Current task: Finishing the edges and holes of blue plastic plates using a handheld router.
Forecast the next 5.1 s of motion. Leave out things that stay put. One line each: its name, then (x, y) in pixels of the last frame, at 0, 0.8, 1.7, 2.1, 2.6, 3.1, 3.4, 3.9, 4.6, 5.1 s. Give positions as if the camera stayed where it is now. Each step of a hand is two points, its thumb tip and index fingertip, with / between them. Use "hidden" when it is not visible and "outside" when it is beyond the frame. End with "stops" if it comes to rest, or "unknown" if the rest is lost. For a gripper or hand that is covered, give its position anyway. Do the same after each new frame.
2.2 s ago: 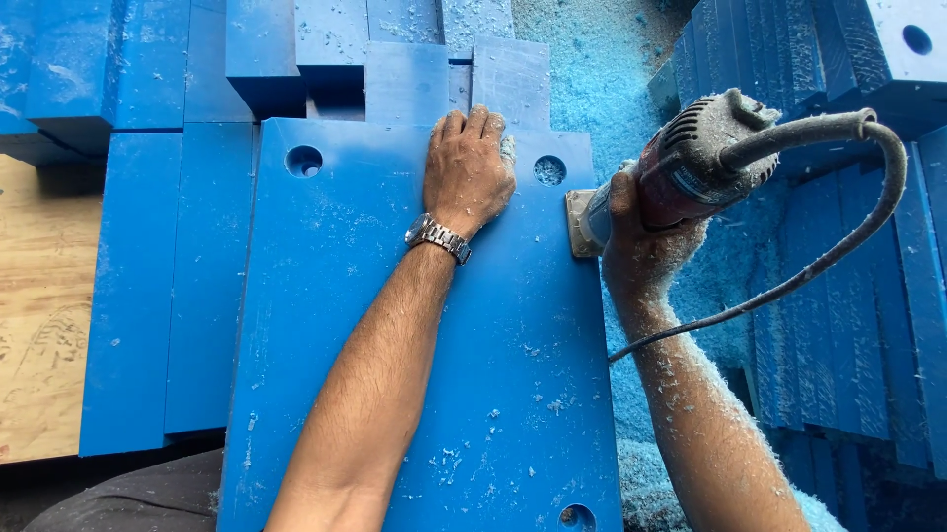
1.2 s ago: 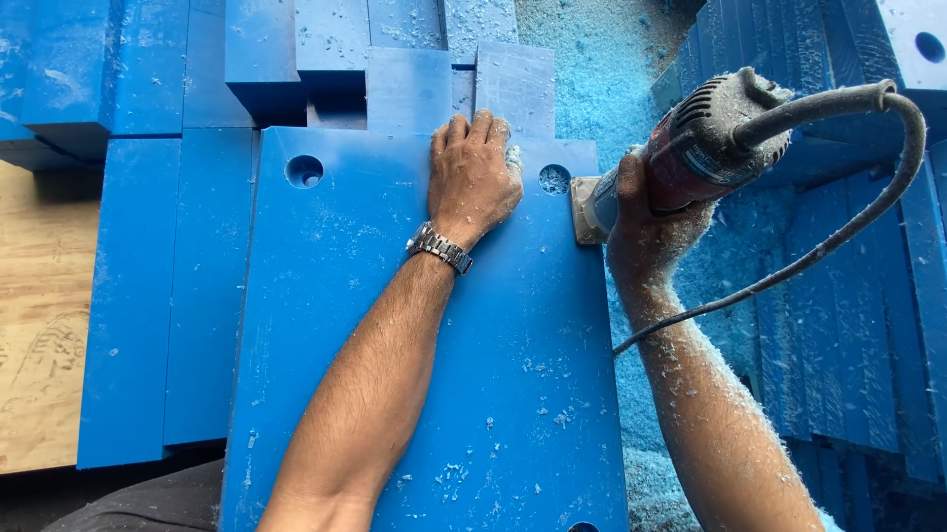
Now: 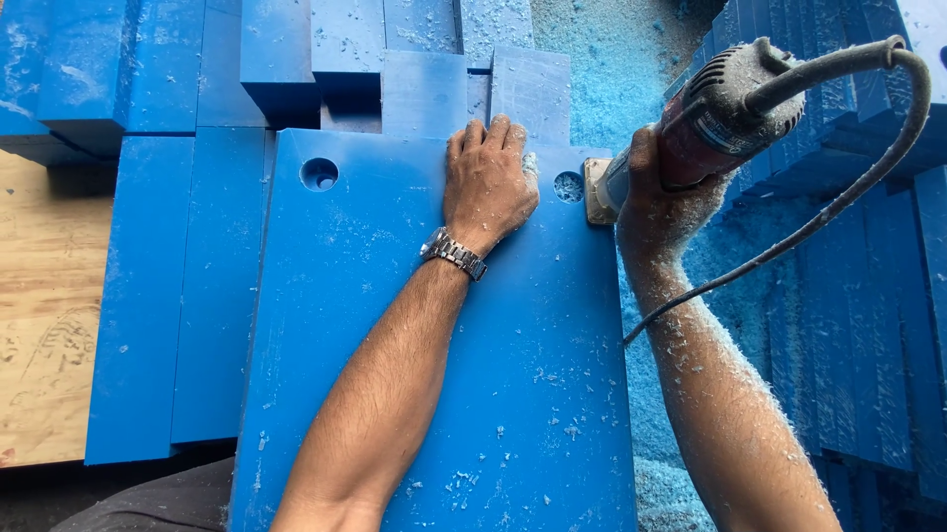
corded handheld router: (701, 130) (698, 109) (694, 87) (694, 78) (713, 74) outside outside (901, 493) (754, 520) (744, 524)
blue plastic plate with four corner holes: (438, 350) (438, 351) (440, 349) (440, 349) (439, 354) (429, 366) (432, 373) (418, 309) (405, 313) (407, 296)
left hand: (523, 168)/(517, 135) (520, 174)/(518, 141) (519, 175)/(519, 142) (519, 177)/(519, 142) (528, 172)/(522, 139) (620, 280)/(608, 240) (645, 456)/(669, 397) (557, 500)/(597, 452) outside/(630, 461) outside/(622, 461)
right hand: (634, 146)/(696, 126) (637, 124)/(694, 105) (636, 101)/(696, 80) (636, 93)/(695, 73) (658, 83)/(715, 60) outside outside (847, 479)/(930, 461) (689, 507)/(732, 493) (679, 513)/(728, 502)

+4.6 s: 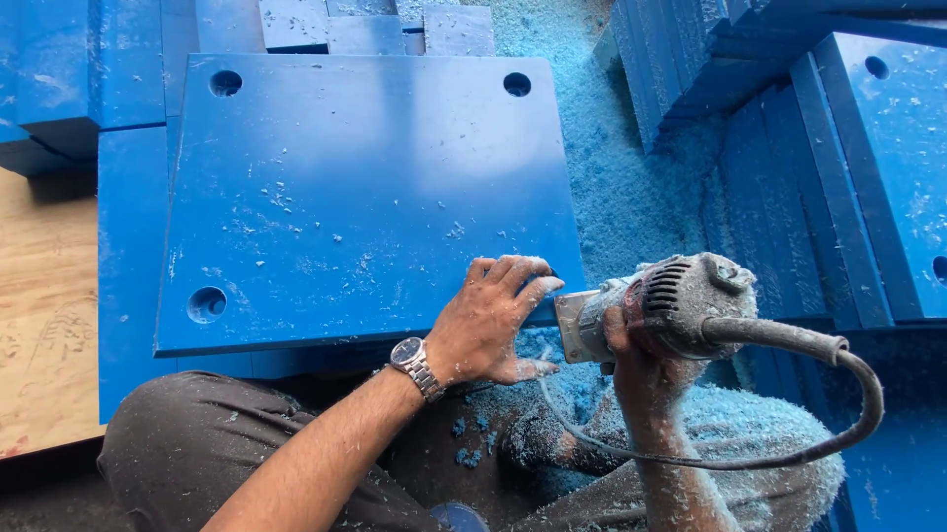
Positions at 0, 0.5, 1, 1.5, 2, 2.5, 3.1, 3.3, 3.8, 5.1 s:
corded handheld router: (656, 312) (651, 319) (659, 316) (661, 311) (657, 309) (657, 302) (650, 285) (646, 279) (642, 262) (634, 222)
left hand: (551, 375)/(557, 283) (561, 370)/(555, 291) (570, 367)/(555, 286) (573, 367)/(557, 283) (528, 335)/(537, 289) (523, 328)/(535, 291) (529, 337)/(534, 294) stops
right hand: (610, 317)/(639, 298) (605, 325)/(639, 307) (610, 324)/(634, 312) (609, 319)/(636, 307) (604, 316)/(641, 297) (606, 309)/(648, 293) (603, 292)/(664, 271) (601, 286)/(663, 263) (596, 267)/(652, 244) (588, 231)/(629, 207)

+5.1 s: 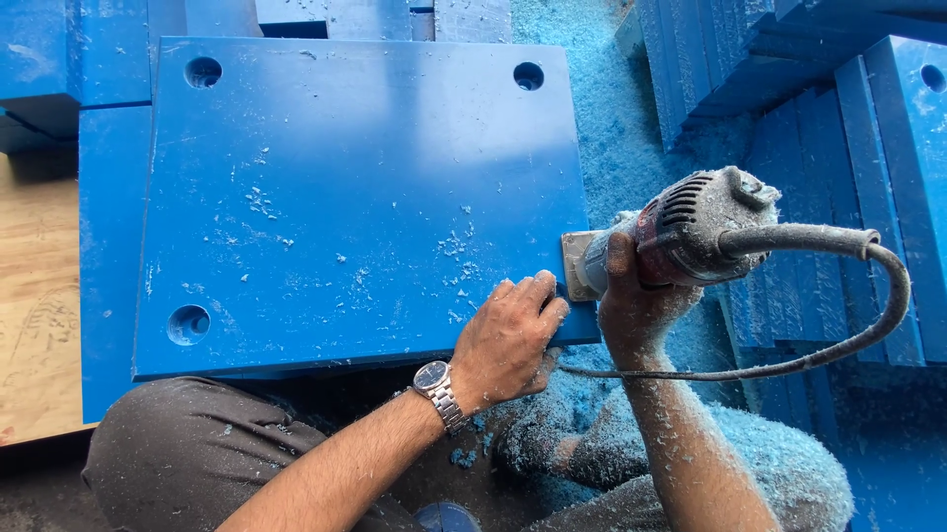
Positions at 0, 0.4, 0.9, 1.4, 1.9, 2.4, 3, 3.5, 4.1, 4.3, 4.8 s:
corded handheld router: (666, 238) (666, 226) (664, 211) (661, 193) (660, 176) (660, 156) (663, 227) (660, 222) (648, 162) (644, 161) (644, 149)
blue plastic plate with four corner holes: (365, 194) (366, 195) (367, 197) (368, 196) (368, 197) (370, 197) (362, 198) (361, 207) stops
left hand: (544, 350)/(554, 310) (540, 356)/(555, 311) (545, 357)/(555, 313) (545, 355)/(556, 311) (545, 360)/(556, 314) (546, 358)/(557, 312) (573, 372)/(557, 314) (593, 380)/(561, 325) (487, 85)/(463, 42) (480, 70)/(464, 49) (481, 69)/(460, 43)
right hand: (615, 245)/(660, 220) (613, 234)/(661, 210) (609, 221)/(662, 194) (608, 203)/(663, 178) (604, 188)/(671, 162) (607, 164)/(673, 141) (611, 231)/(658, 202) (612, 240)/(660, 207) (590, 177)/(635, 146) (591, 173)/(631, 147) (587, 167)/(652, 136)

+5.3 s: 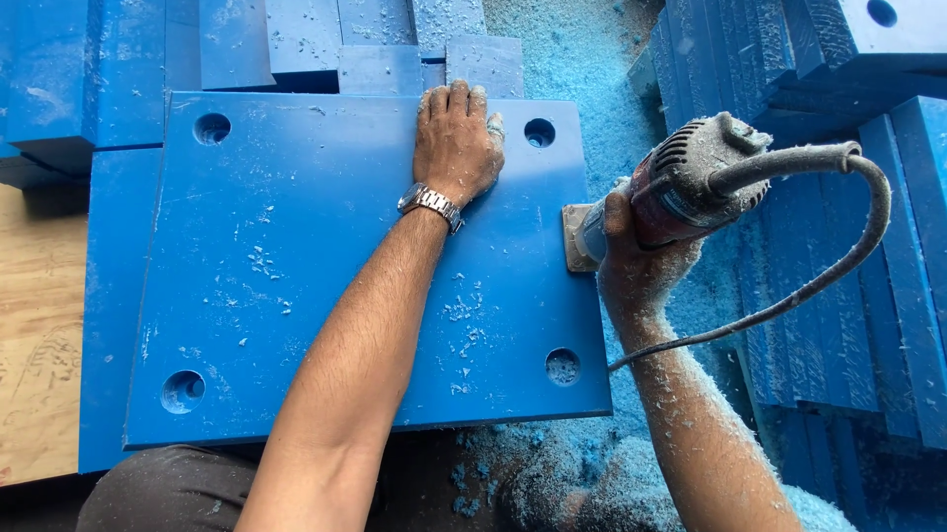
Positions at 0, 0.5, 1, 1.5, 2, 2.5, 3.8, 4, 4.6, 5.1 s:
corded handheld router: (666, 194) (666, 175) (665, 156) (660, 141) (656, 124) (658, 108) (654, 74) (651, 69) (647, 53) (648, 42)
right hand: (606, 210)/(670, 183) (605, 193)/(668, 163) (604, 174)/(670, 147) (602, 158)/(667, 136) (602, 140)/(667, 118) (599, 124)/(662, 98) (597, 90)/(659, 70) (597, 87)/(657, 66) (590, 75)/(654, 47) (595, 64)/(659, 36)

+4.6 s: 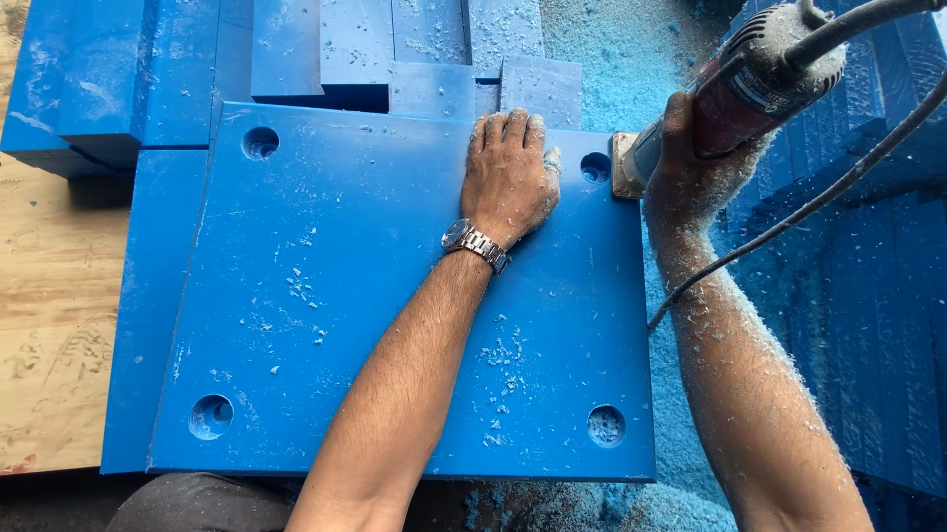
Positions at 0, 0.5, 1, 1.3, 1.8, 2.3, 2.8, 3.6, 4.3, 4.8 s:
corded handheld router: (731, 98) (732, 85) (736, 73) (737, 65) (733, 55) (746, 214) (744, 134) (842, 167) outside outside
blue plastic plate with four corner holes: (416, 288) (416, 289) (420, 293) (419, 293) (420, 292) (414, 293) (418, 300) (425, 314) (452, 387) (452, 387)
left hand: (554, 154)/(534, 118) (554, 157)/(535, 118) (558, 156)/(539, 116) (558, 154)/(538, 116) (557, 154)/(539, 118) (559, 156)/(539, 118) (562, 161)/(542, 122) (578, 164)/(561, 129) outside outside
right hand: (664, 116)/(738, 90) (670, 104)/(744, 79) (674, 89)/(741, 67) (676, 80)/(742, 59) (667, 67)/(729, 45) (686, 227)/(740, 195) (679, 143)/(746, 114) (827, 193)/(870, 130) outside outside

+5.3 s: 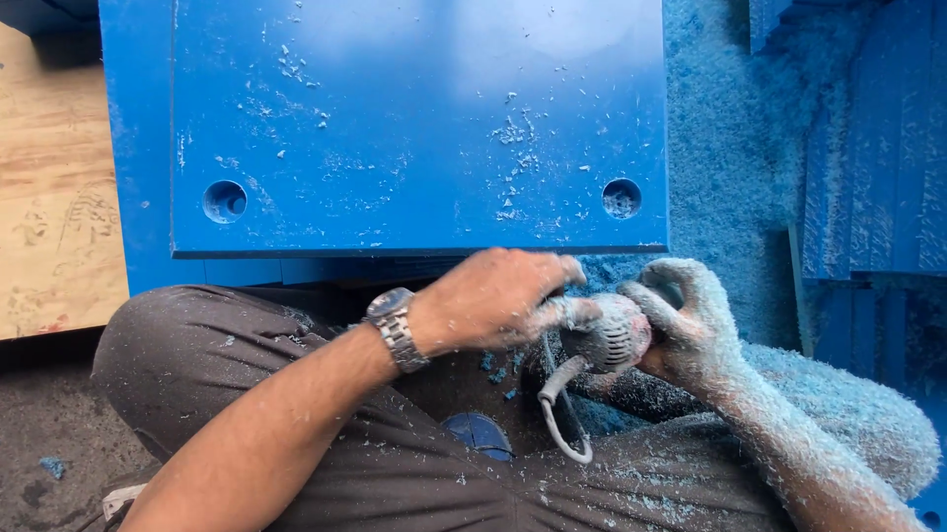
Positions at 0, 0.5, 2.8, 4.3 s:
corded handheld router: (610, 332) (513, 311) hidden hidden
blue plastic plate with four corner holes: (420, 81) (420, 81) outside outside
left hand: (590, 313)/(580, 283) (544, 221)/(532, 182) (529, 98)/(533, 72) outside
right hand: (623, 348)/(629, 286) (532, 330)/(522, 292) outside outside

